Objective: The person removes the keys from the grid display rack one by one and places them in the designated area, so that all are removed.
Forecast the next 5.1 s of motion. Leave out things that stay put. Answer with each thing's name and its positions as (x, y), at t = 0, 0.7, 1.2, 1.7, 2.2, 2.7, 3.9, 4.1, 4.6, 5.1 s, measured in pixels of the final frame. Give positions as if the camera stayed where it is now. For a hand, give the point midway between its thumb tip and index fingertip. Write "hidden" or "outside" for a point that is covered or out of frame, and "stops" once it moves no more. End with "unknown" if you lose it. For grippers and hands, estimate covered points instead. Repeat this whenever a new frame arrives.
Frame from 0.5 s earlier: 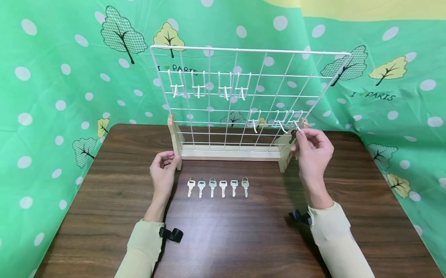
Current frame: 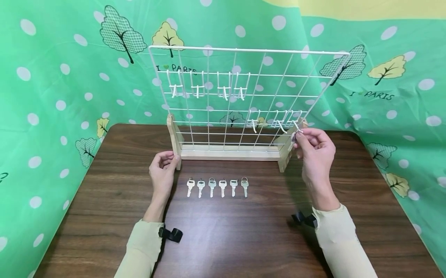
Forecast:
silver key with ring: (295, 140) (296, 142) (299, 142) (299, 147) (289, 156) (278, 164) (258, 184) stops
right hand: (306, 131) (307, 132) (311, 133) (311, 138) (301, 150) (288, 158) (267, 178) stops

